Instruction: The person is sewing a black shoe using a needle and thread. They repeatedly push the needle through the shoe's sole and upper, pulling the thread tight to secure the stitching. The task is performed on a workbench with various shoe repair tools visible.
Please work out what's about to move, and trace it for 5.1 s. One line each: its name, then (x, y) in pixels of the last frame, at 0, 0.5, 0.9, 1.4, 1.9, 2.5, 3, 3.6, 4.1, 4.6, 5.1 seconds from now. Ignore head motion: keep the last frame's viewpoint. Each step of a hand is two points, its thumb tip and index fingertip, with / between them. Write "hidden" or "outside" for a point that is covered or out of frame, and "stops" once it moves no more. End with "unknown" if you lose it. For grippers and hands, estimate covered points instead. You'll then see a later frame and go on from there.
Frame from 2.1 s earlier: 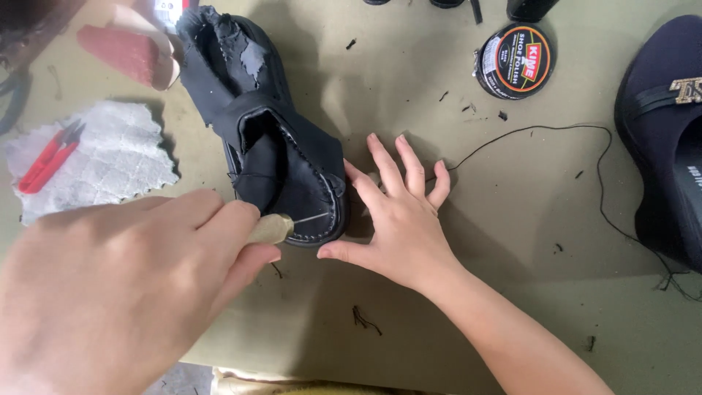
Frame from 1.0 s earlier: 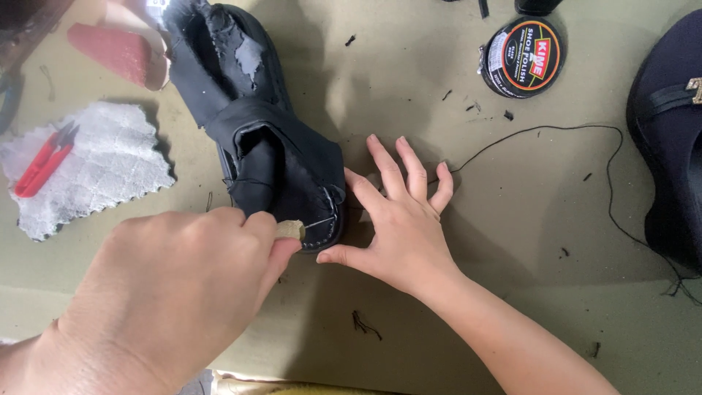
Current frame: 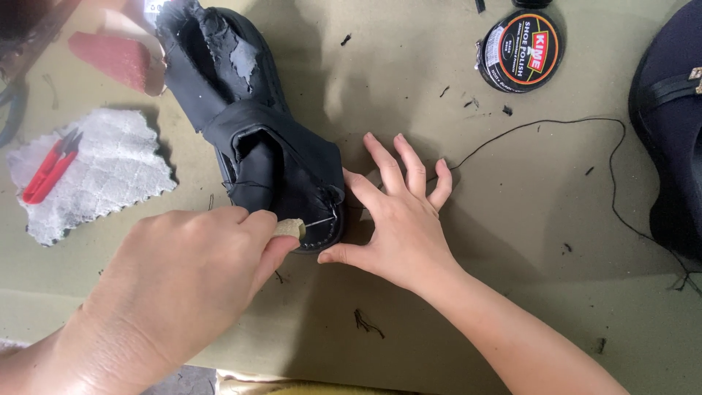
worn black sandal: (258, 129) (256, 127) (257, 124) (264, 119) (263, 121) (263, 128) (262, 125) (264, 124) (266, 125) (259, 129) (219, 127)
wooden-handled stitching awl: (287, 229) (280, 228) (265, 227) (260, 228) (272, 236) (268, 232) (269, 233) (276, 230) (298, 227) (290, 226) (281, 207)
left hand: (284, 234)/(230, 264) (274, 234)/(239, 247) (260, 241)/(247, 244) (253, 240)/(237, 237) (258, 253)/(259, 226) (260, 235)/(250, 262) (261, 242)/(249, 252) (270, 237)/(255, 250) (297, 230)/(277, 243) (287, 231)/(275, 239) (275, 221)/(277, 211)
right hand: (317, 262)/(334, 176) (317, 260)/(335, 174) (313, 256)/(331, 165) (316, 256)/(334, 168) (315, 256)/(335, 170) (317, 255)/(334, 171) (318, 255)/(335, 173) (318, 256)/(338, 175) (318, 255)/(338, 173) (403, 178)/(388, 149) (458, 159)/(447, 176)

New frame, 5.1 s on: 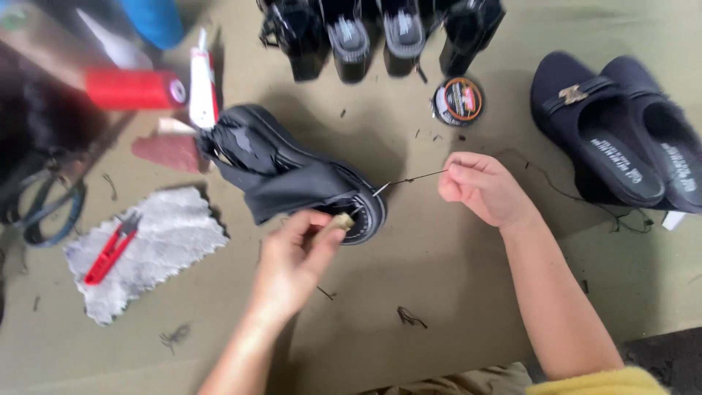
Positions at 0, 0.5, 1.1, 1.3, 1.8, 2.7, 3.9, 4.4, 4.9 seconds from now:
wooden-handled stitching awl: (341, 223) (338, 223) (339, 222) (340, 221) (340, 222) (340, 222) (343, 223) (339, 228) (321, 239)
long black thread: (507, 151) (430, 95) (499, 189) (497, 187) (492, 190) (497, 191) (491, 187) stops
left hand: (340, 233)/(337, 227) (353, 238)/(338, 230) (347, 231)/(334, 224) (350, 231)/(336, 222) (348, 232)/(336, 223) (351, 236)/(337, 228) (343, 234)/(348, 214) (333, 233)/(345, 205) (318, 240)/(332, 211)
right hand: (451, 170)/(447, 182) (489, 13)/(468, 40) (399, 162)/(391, 152) (394, 170)/(388, 157) (386, 178)/(380, 165) (397, 179)/(394, 174) (371, 197)/(384, 176) (369, 190)/(382, 173) (404, 163)/(397, 146)

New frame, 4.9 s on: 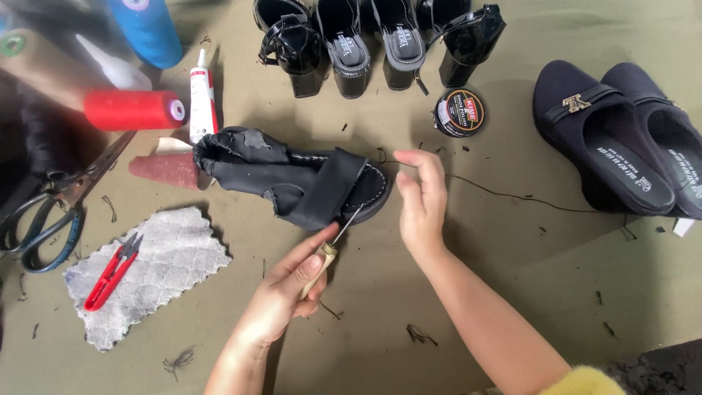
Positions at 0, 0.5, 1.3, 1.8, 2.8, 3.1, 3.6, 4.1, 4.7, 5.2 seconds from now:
worn black sandal: (294, 178) (294, 198) (284, 196) (287, 194) (290, 193) (289, 192) (294, 194) (292, 194) (292, 195) (299, 198)
wooden-handled stitching awl: (324, 257) (316, 250) (309, 263) (307, 260) (308, 254) (315, 256) (310, 257) (306, 253) (284, 249) (280, 196)
long black thread: (494, 193) (364, 203) (472, 203) (478, 204) (481, 205) (482, 204) (486, 206) (490, 205) (492, 207) (504, 210)
left hand: (321, 259)/(334, 227) (321, 261)/(320, 231) (309, 272)/(302, 266) (306, 269)/(298, 262) (310, 263)/(303, 259) (319, 268)/(302, 260) (311, 270)/(296, 269) (306, 263)/(295, 256) (285, 266)/(281, 257) (300, 193)/(295, 185)
right hand: (405, 175)/(397, 158) (390, 202)/(379, 179) (353, 213)/(351, 208) (353, 203)/(355, 204) (356, 201)/(358, 201) (357, 199)/(361, 198) (358, 198)/(361, 199) (357, 199)/(360, 200) (359, 201)/(358, 202) (387, 204)/(375, 191)

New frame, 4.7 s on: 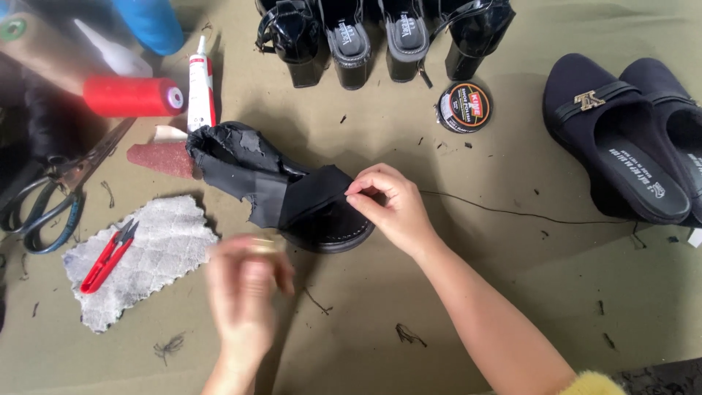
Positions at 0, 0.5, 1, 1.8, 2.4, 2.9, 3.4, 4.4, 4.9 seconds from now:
worn black sandal: (281, 189) (283, 193) (288, 177) (271, 181) (275, 183) (280, 181) (276, 184) (277, 189) (278, 180)
wooden-handled stitching awl: (263, 246) (262, 191) (288, 187) (283, 189) (298, 195) (306, 194) stops
long black thread: (488, 210) (501, 212) (500, 199) (486, 195) (486, 195) (485, 193) (486, 196) (492, 202) (488, 194)
left hand: (262, 263)/(260, 253) (284, 187)/(278, 180) (302, 184)/(302, 185) (293, 187)/(294, 186) (308, 197)/(309, 193) (311, 199)/(312, 196) (310, 201)/(313, 199) (312, 203)/(314, 197) (310, 200)/(313, 191)
right hand: (350, 197)/(348, 199) (380, 201)/(367, 187) (377, 197)/(377, 196) (393, 191)/(383, 181) (378, 194)/(385, 196) (389, 189)/(396, 191) (397, 183)/(404, 189) (385, 182)/(376, 179) (384, 180)/(374, 177)

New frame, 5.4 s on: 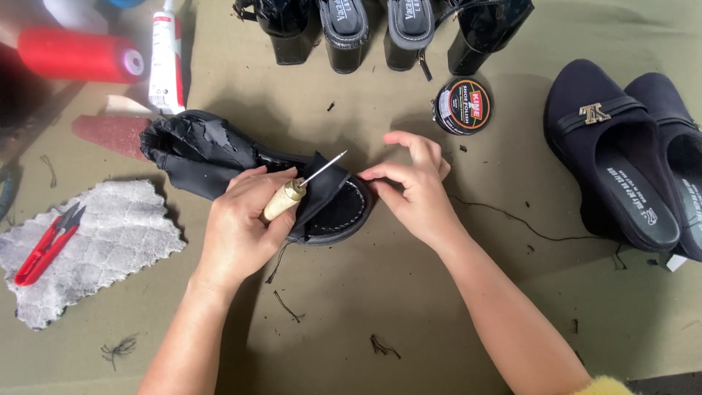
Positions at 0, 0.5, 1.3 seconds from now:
long black thread: (491, 207) (491, 211) (471, 206)
left hand: (291, 204)/(296, 196) (296, 202)/(306, 186) (295, 201)/(300, 193)
right hand: (372, 182)/(367, 179) (367, 181)/(372, 182) (372, 176)/(356, 162)

